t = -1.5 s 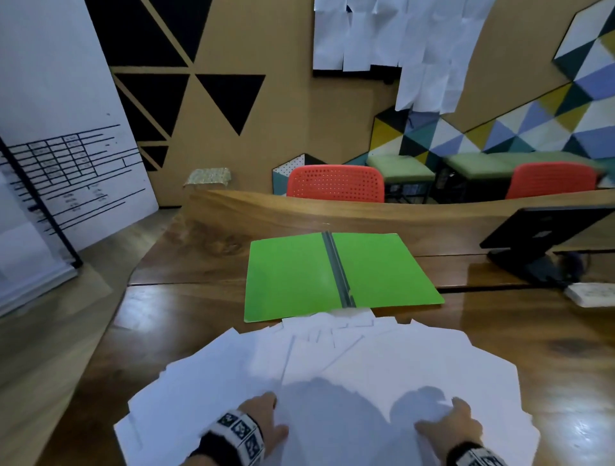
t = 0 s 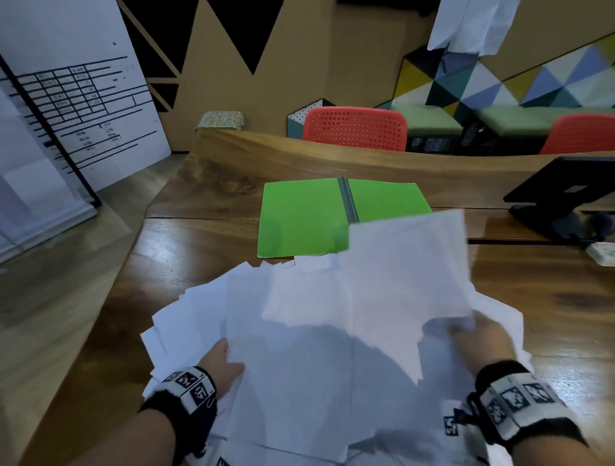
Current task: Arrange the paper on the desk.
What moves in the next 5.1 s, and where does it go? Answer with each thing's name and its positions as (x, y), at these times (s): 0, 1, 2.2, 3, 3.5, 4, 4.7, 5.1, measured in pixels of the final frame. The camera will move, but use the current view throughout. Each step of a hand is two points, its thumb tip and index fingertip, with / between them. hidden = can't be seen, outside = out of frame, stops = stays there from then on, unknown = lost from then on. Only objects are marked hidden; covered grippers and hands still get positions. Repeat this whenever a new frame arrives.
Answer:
pile of white paper sheets: (341, 346) (327, 354) (343, 358) (341, 358) (340, 361) (341, 362) (339, 365) (343, 361)
left hand: (242, 364)/(238, 355) (266, 382)/(279, 344) (285, 352)/(273, 349) (240, 372)/(236, 367) (220, 382)/(222, 379) (276, 371)/(269, 358) (281, 384)/(270, 365) (295, 394)/(294, 373)
right hand: (454, 328)/(453, 330) (363, 370)/(367, 378) (393, 361)/(403, 366) (438, 353)/(453, 352) (447, 376)/(464, 373) (423, 357)/(433, 359) (388, 348)/(398, 345) (397, 351)/(403, 354)

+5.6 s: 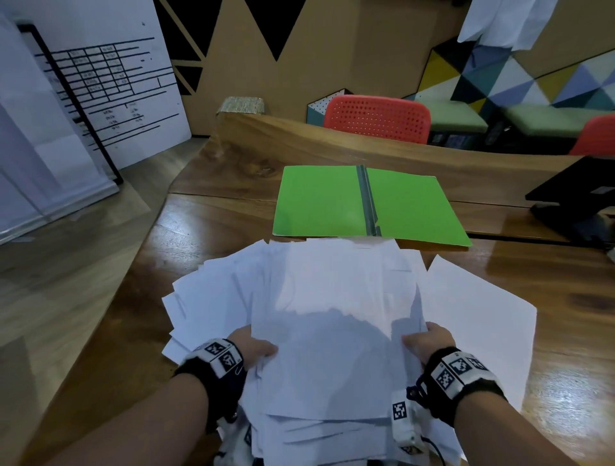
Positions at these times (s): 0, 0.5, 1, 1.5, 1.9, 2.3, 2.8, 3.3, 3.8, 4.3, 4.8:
pile of white paper sheets: (341, 341) (333, 343) (334, 341) (354, 314) (350, 306) (334, 345) (332, 347) (334, 346) (334, 342) (327, 346) (321, 338)
left hand: (279, 352)/(275, 343) (259, 358)/(258, 342) (251, 356)/(250, 339) (253, 356)/(253, 341) (258, 358)/(253, 346) (261, 331)/(249, 328) (262, 347)/(240, 338) (258, 341)/(242, 332) (258, 342)/(243, 334) (261, 343)/(246, 338) (267, 316)/(229, 327)
right hand: (406, 339)/(409, 336) (429, 353)/(430, 346) (421, 343)/(435, 334) (506, 273)/(511, 278) (478, 242)/(474, 241) (394, 331)/(404, 326) (423, 332)/(460, 329) (457, 348)/(471, 356) (465, 358)/(476, 362) (561, 263)/(575, 260) (373, 335)/(379, 320)

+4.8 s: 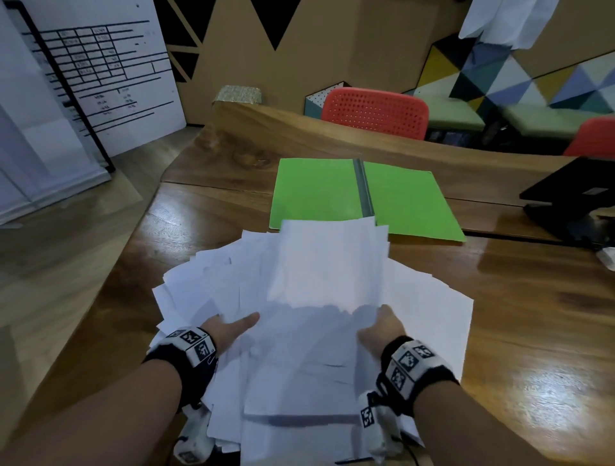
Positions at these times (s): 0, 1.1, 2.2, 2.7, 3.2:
left hand: (259, 308)/(221, 319) (246, 297)/(228, 318) (261, 328)/(238, 321) (259, 329)/(243, 319) (255, 336)/(249, 326)
right hand: (365, 329)/(371, 315) (373, 314)/(370, 299) (438, 329)/(459, 321) (459, 312)/(463, 314) (495, 217)/(505, 217)

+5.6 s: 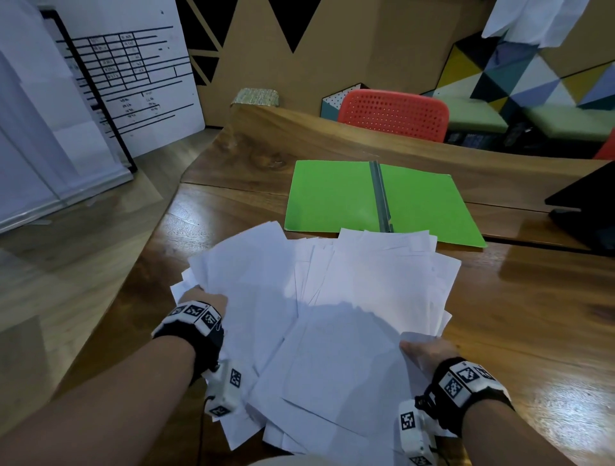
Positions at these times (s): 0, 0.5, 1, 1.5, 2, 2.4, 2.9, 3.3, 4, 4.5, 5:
pile of white paper sheets: (327, 336) (328, 336) (329, 336) (331, 334) (332, 336) (334, 335) (326, 337) (329, 338) (337, 323) (343, 335) (351, 335)
left hand: (231, 301)/(215, 300) (238, 291)/(231, 298) (256, 298)/(238, 298) (198, 176)/(179, 181) (283, 315)/(263, 304) (275, 311)/(252, 297) (213, 324)/(210, 316) (234, 303)/(220, 308) (257, 219)/(251, 224) (271, 308)/(242, 299) (259, 323)/(257, 318)
right hand: (402, 346)/(423, 349) (402, 346)/(426, 349) (400, 341)/(427, 342) (400, 348)/(417, 347) (383, 326)/(395, 342) (386, 353)/(399, 354) (389, 356)/(400, 357) (390, 355)/(405, 357) (389, 348)/(400, 351) (386, 348)/(398, 357) (412, 350)/(422, 353)

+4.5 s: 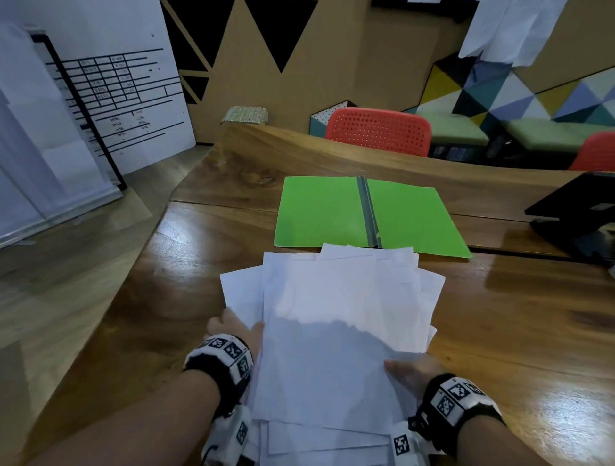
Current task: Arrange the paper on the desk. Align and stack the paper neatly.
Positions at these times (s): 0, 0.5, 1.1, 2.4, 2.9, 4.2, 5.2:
pile of white paper sheets: (334, 351) (342, 351) (318, 357) (330, 322) (365, 194) (339, 263) (345, 261)
left hand: (261, 326)/(232, 318) (249, 342)/(247, 337) (265, 370)/(254, 359) (278, 363)/(284, 348) (304, 255)/(295, 254) (301, 276)/(285, 242) (289, 172)/(277, 148)
right hand: (377, 362)/(390, 371) (403, 364)/(413, 367) (391, 347)/(407, 341) (368, 362)/(367, 341) (361, 269)/(373, 249) (376, 293)/(380, 248) (434, 204)/(440, 209)

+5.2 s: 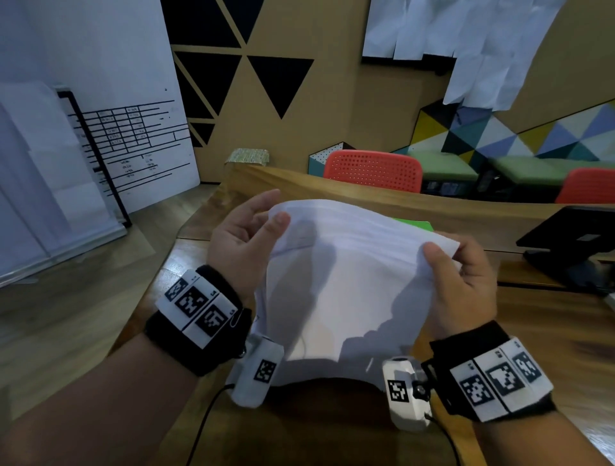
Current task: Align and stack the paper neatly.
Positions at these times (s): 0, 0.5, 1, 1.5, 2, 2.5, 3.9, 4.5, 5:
pile of white paper sheets: (346, 293) (340, 302) (334, 294) (339, 298) (339, 297) (339, 295) (334, 298) (337, 292) (339, 298)
left hand: (294, 215)/(284, 195) (273, 218)/(283, 220) (291, 250)/(279, 228) (273, 224)/(281, 229) (295, 245)/(287, 238) (285, 228)/(294, 223) (302, 266)/(289, 250) (295, 261)/(286, 236) (300, 263)/(289, 231)
right hand: (421, 240)/(427, 245) (404, 259)/(430, 230) (390, 259)/(398, 248) (410, 244)/(417, 248) (413, 251)/(414, 252) (409, 249)/(407, 248) (383, 288)/(385, 255) (388, 263)/(420, 236) (388, 268)/(419, 237)

